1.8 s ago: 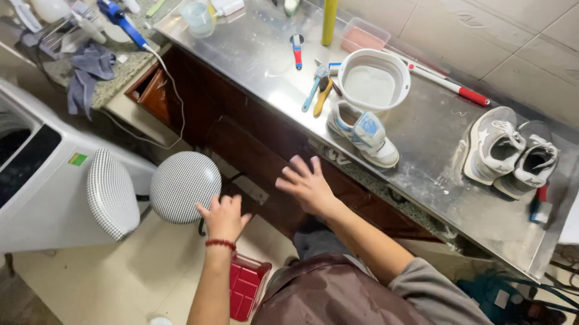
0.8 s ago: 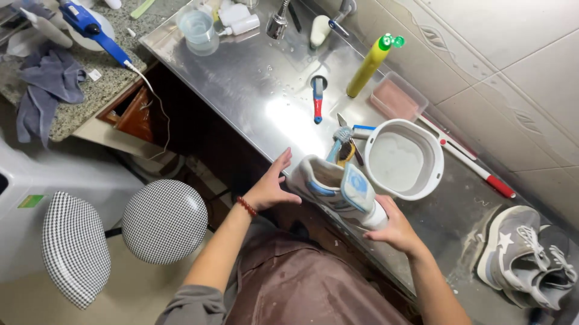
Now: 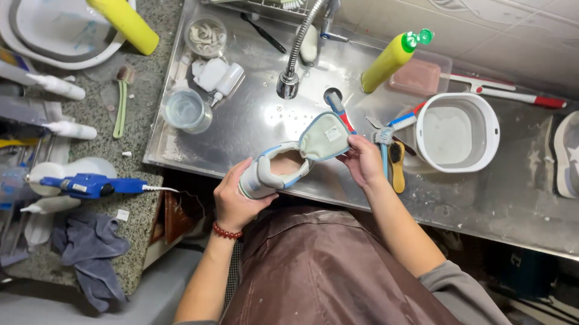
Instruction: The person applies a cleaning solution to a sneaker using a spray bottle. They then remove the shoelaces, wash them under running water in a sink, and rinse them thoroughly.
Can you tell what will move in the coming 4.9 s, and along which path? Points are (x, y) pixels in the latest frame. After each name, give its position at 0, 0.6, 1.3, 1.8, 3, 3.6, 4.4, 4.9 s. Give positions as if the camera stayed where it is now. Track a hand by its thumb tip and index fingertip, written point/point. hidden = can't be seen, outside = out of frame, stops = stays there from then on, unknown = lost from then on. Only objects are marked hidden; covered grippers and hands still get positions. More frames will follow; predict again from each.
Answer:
white and blue sneaker: (291, 161) (298, 153) (289, 149) (290, 155) (300, 148) (307, 146) (297, 153) (297, 153)
small white squeeze bottle: (52, 205) (52, 205) (52, 205) (52, 205) (52, 205) (52, 205) (52, 205) (51, 228)
left hand: (274, 192)/(249, 160) (276, 183)/(253, 148) (268, 180)/(247, 145) (260, 182)/(241, 144) (273, 180)/(260, 150) (239, 153)/(237, 149) (114, 227)/(107, 230) (58, 223)/(49, 224)
right hand: (353, 138)/(348, 137) (360, 143)/(354, 140) (356, 144)/(346, 140) (365, 143)/(356, 141) (359, 132)/(347, 127) (371, 132)/(361, 130) (388, 161)/(392, 171) (377, 158)/(376, 162)

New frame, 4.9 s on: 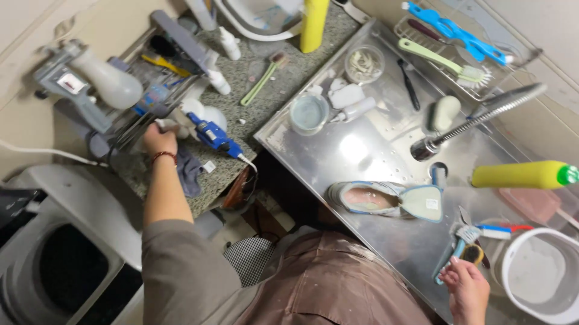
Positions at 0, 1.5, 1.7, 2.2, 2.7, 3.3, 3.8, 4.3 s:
small white squeeze bottle: (171, 127) (476, 241) (477, 243) (479, 242) (486, 241) (500, 255) (505, 251) (477, 239)
left hand: (176, 126)/(170, 122) (320, 235)/(319, 228) (320, 235)/(320, 229) (320, 235)/(319, 228) (320, 237)/(320, 230) (325, 238)/(324, 231) (322, 240)/(320, 232) (321, 239)/(319, 231)
right hand: (458, 260)/(454, 263) (473, 240)/(482, 246) (475, 242)/(483, 246) (482, 240)/(488, 243) (500, 239)/(493, 243) (504, 272)/(512, 254) (508, 252)/(509, 243) (462, 236)/(473, 233)

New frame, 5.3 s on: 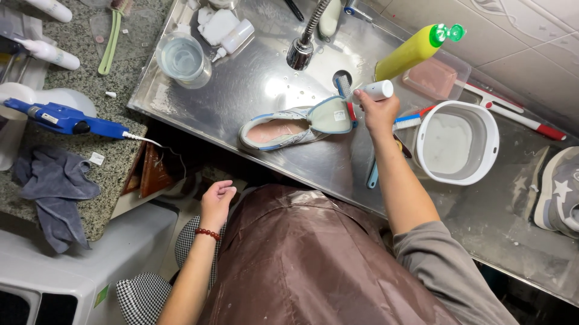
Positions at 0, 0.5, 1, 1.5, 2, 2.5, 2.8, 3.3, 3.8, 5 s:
small white squeeze bottle: (375, 91) (352, 97) (383, 123) (383, 126) (384, 145) (386, 157) (395, 160) (417, 162) (422, 163) (83, 273)
left hand: (234, 189)/(231, 182) (237, 187)/(234, 181) (237, 187)/(234, 180) (237, 193)/(234, 187) (245, 212)/(241, 204) (251, 234)/(247, 226) (247, 244)/(244, 236) (251, 243)/(247, 235) (249, 243)/(244, 235) (126, 199)/(106, 199)
right hand: (356, 91)/(366, 93) (338, 101)/(344, 97) (368, 119)/(373, 121) (363, 120)/(370, 121) (355, 133)/(362, 129) (347, 142)/(355, 134) (356, 142)/(364, 136) (374, 141)/(382, 137) (371, 142)/(379, 137) (313, 183)/(307, 170)

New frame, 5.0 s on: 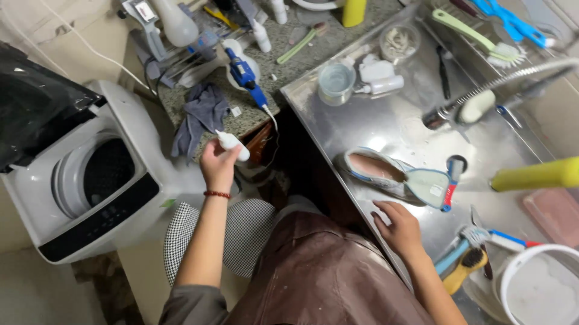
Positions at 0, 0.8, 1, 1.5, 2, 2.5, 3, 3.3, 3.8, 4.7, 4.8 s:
white and blue sneaker: (391, 177) (391, 177) (391, 177) (392, 182) (417, 200) (438, 228) (458, 277) outside outside (503, 288) (503, 288)
small white squeeze bottle: (232, 145) (200, 82) (202, 67) stops
beige shoelace: (399, 42) (399, 42) (399, 42) (399, 42) (399, 42) (399, 42) (399, 42) (399, 42) (399, 42) (386, 44) (388, 40)
left hand: (238, 146)/(227, 139) (207, 86)/(196, 80) (230, 106)/(226, 99) (382, 157)/(384, 165) (391, 179)/(404, 180) (404, 209)/(421, 203) (423, 241)/(447, 239) (382, 190)/(394, 184) (325, 148)/(329, 139) (381, 26)/(385, 29) (384, 24)/(388, 24)
right hand: (374, 216)/(375, 203) (374, 199)/(377, 202) (391, 214)/(393, 213) (417, 218)/(412, 214) (425, 224)/(422, 213) (422, 237)/(441, 248) (428, 294)/(449, 305) outside outside (397, 289)/(402, 290) (393, 288)/(398, 288)

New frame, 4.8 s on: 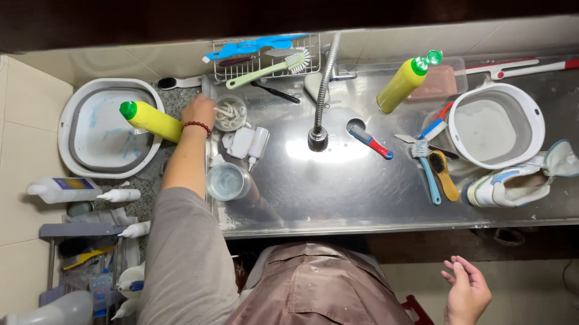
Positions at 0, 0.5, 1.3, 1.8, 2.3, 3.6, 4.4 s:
beige shoelace: (228, 113) (221, 114) (193, 93) (227, 116) (299, 166) stops
white shoelace: hidden hidden (230, 124) (230, 124) (230, 124) (230, 124) (221, 111)
left hand: (214, 111)/(216, 108) (206, 103)/(201, 101) (134, 70)/(142, 63) (192, 95)/(203, 92) (287, 168)/(285, 162) (219, 119)/(216, 110) (207, 104)/(204, 103)
right hand: (458, 264)/(458, 258) (451, 249)/(449, 242) (439, 230)/(435, 223) (435, 229)/(431, 223) (430, 232)/(427, 226) (427, 265)/(426, 257) (421, 269)/(422, 261)

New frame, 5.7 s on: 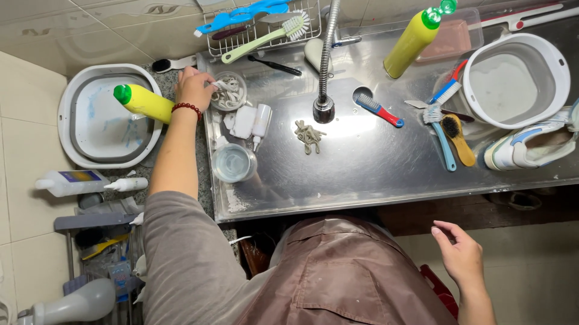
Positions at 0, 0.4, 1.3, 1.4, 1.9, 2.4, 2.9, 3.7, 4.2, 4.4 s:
white shoelace: (227, 90) (226, 94) (229, 100) (230, 99) (238, 96) (230, 90) (225, 88) (221, 83) (222, 77) (218, 65)
left hand: (217, 88)/(213, 85) (214, 85)/(210, 82) (206, 73)/(204, 72) (207, 76)/(203, 76) (229, 103)/(233, 84) (212, 84)/(210, 79) (203, 76)/(198, 72) (189, 62)/(184, 66) (190, 58)/(184, 62) (184, 49)/(178, 55)
right hand: (435, 230)/(438, 222) (434, 227)/(437, 218) (433, 221)/(435, 212) (433, 222)/(434, 213) (432, 226)/(434, 217) (432, 226)/(433, 217) (433, 224)/(434, 214) (433, 219)/(434, 209) stops

